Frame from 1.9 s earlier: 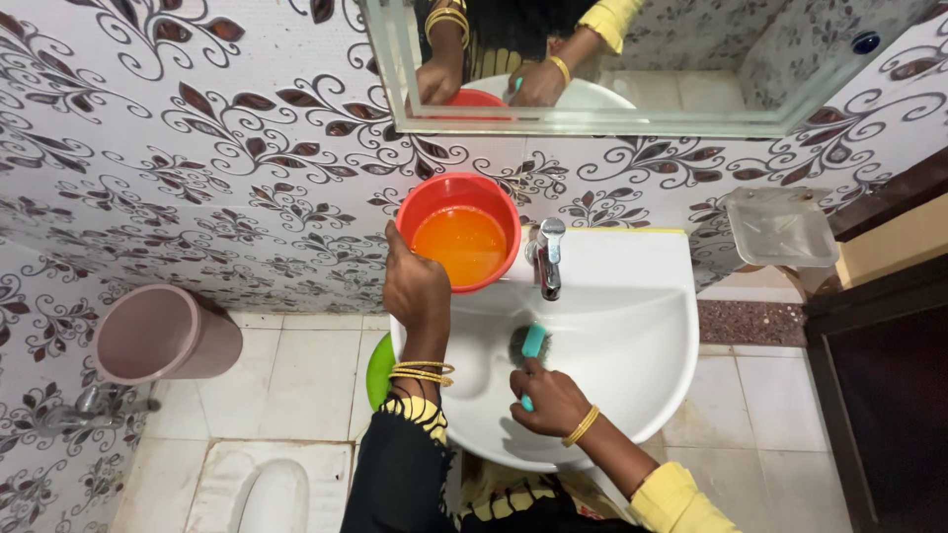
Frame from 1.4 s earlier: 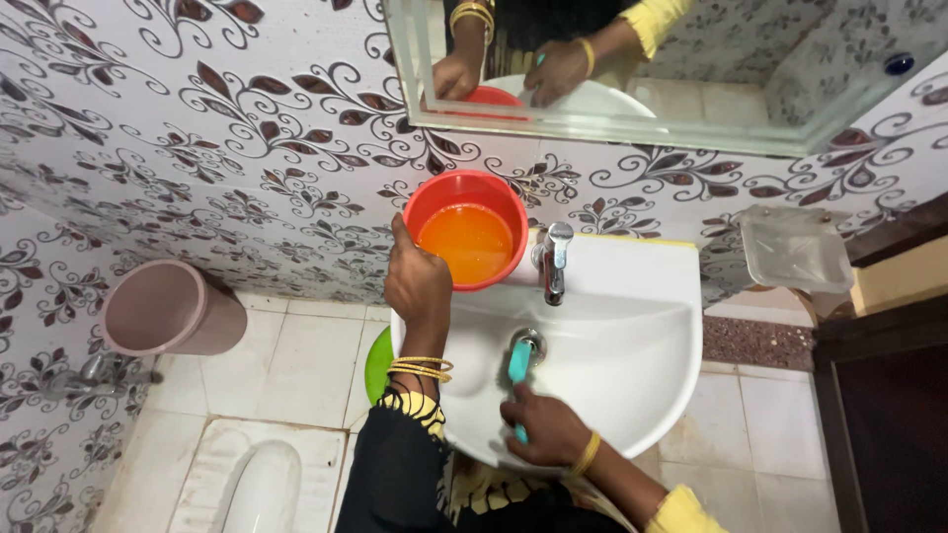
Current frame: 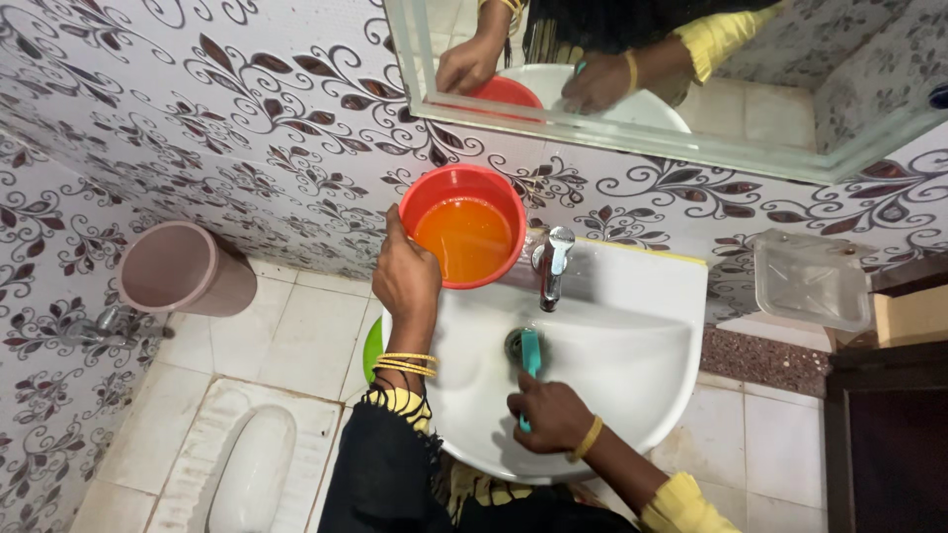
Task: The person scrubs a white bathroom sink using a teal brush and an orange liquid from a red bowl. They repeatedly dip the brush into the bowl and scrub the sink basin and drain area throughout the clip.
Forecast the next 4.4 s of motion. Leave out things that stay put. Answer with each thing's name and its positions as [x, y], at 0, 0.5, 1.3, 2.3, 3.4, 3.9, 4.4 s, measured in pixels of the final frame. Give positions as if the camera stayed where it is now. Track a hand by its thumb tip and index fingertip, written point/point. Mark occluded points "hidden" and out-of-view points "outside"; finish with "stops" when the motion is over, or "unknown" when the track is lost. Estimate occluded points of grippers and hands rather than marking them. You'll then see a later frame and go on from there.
teal scrub brush: [529, 376] [513, 404] [507, 388] [518, 408] [516, 416] [546, 386] [598, 359]
right hand: [519, 434]/[526, 422] [512, 455]/[512, 439] [500, 448]/[505, 430] [494, 469]/[502, 450] [508, 475]/[514, 456] [549, 458]/[545, 427] [632, 401]/[616, 372]

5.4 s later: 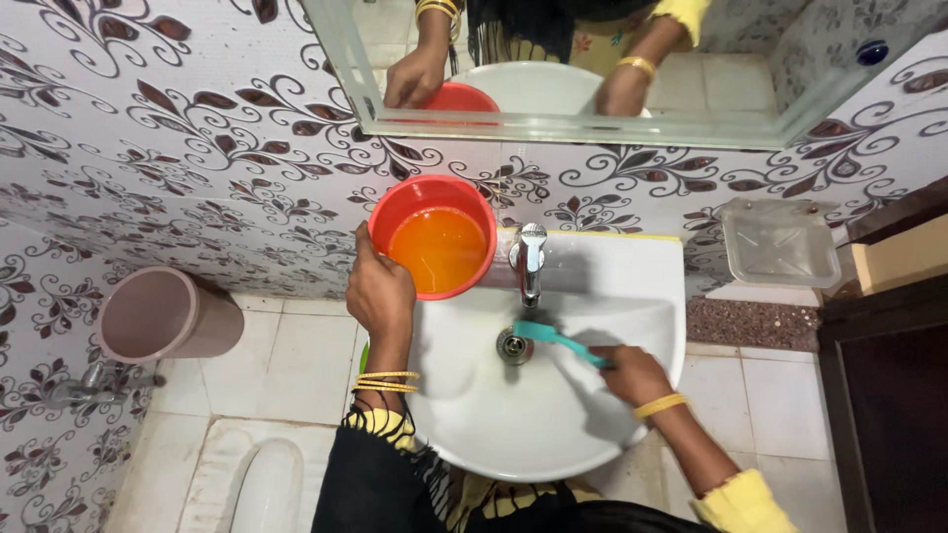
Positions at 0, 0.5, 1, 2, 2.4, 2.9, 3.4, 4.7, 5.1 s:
teal scrub brush: [564, 342] [544, 337] [511, 364] [508, 387] [504, 363] [523, 370] [516, 348] [497, 381] [543, 405]
right hand: [604, 371]/[590, 351] [584, 366]/[571, 346] [548, 391]/[541, 370] [563, 422]/[531, 390] [553, 401]/[525, 370] [563, 405]/[543, 381] [565, 383]/[539, 356] [557, 410]/[518, 385] [598, 443]/[565, 410]

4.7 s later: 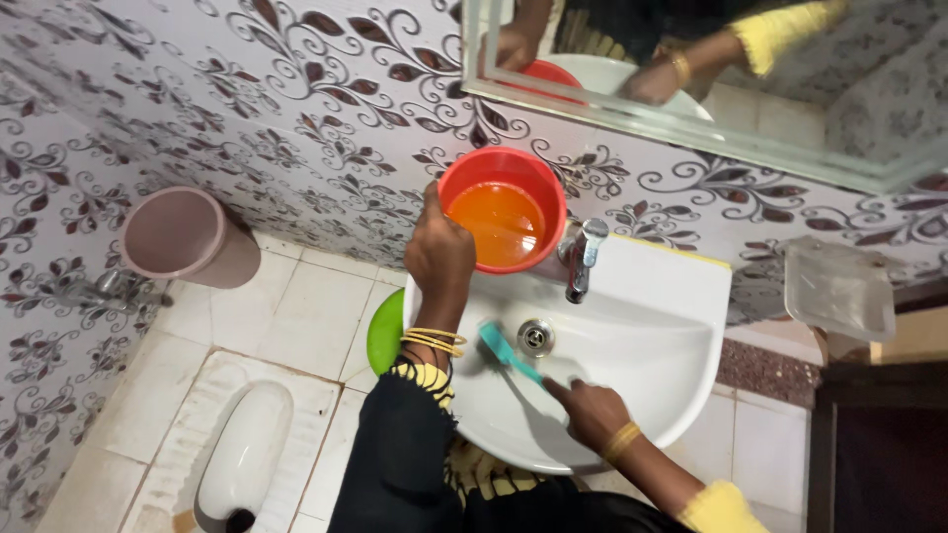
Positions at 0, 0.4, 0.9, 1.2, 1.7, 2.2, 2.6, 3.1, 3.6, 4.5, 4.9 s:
teal scrub brush: [524, 369] [566, 401] [577, 404] [560, 367] [582, 359] [561, 336] [553, 326] [530, 318] [545, 363] [555, 378] [546, 366]
right hand: [580, 409]/[545, 377] [617, 449]/[587, 411] [600, 452]/[593, 416] [570, 403]/[574, 390] [597, 394]/[596, 382] [586, 362]/[576, 352] [597, 357]/[569, 338] [574, 349]/[551, 334] [583, 386]/[562, 374] [613, 407]/[581, 389] [602, 390]/[566, 376]

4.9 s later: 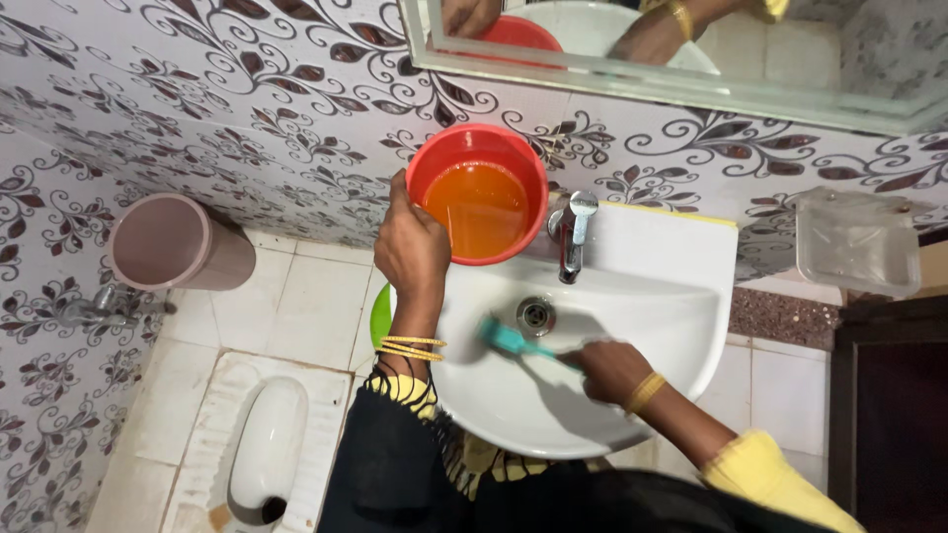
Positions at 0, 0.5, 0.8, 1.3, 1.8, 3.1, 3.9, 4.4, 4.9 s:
teal scrub brush: [539, 351] [523, 340] [506, 324] [514, 334] [552, 353] [540, 367] [543, 389] [590, 293] [604, 325]
right hand: [599, 372]/[561, 360] [583, 378]/[547, 354] [553, 360]/[525, 340] [575, 370]/[542, 348] [594, 397]/[573, 379] [496, 407]/[514, 396] [536, 437]/[533, 419] [638, 375]/[626, 346] [664, 439]/[655, 413]

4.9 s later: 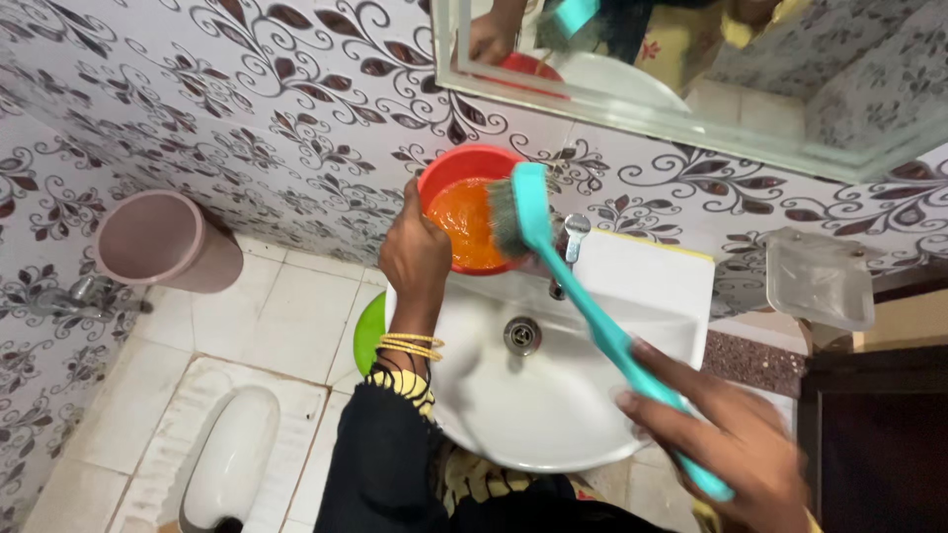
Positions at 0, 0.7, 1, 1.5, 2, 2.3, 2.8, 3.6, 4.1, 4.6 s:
teal scrub brush: [600, 326] [598, 380] [571, 401] [600, 400] [596, 375] [544, 386] [521, 380] [551, 410] [564, 415] [570, 400]
right hand: [650, 433]/[644, 406] [606, 435]/[598, 425] [579, 436]/[584, 431] [582, 447]/[589, 447] [583, 434]/[586, 426] [549, 439]/[551, 431] [533, 421]/[537, 413] [559, 436]/[562, 422] [574, 450]/[581, 443] [566, 434]/[572, 425]

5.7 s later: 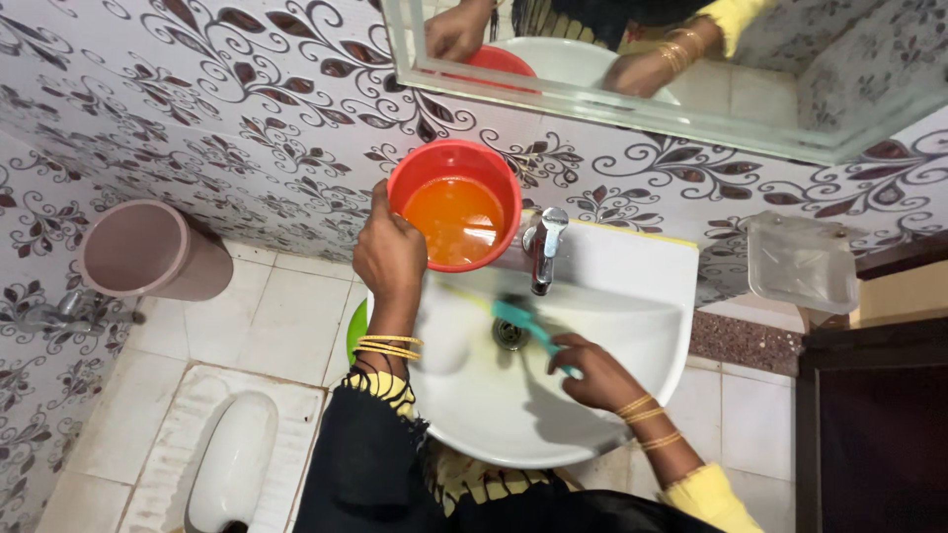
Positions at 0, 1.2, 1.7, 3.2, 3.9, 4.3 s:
teal scrub brush: [539, 335] [515, 378] [505, 375] [525, 402] [498, 412] [483, 401]
right hand: [573, 383]/[557, 373] [564, 404]/[546, 393] [546, 402]/[533, 391] [497, 420]/[506, 412] [504, 439]/[513, 428] [498, 455]/[491, 431]

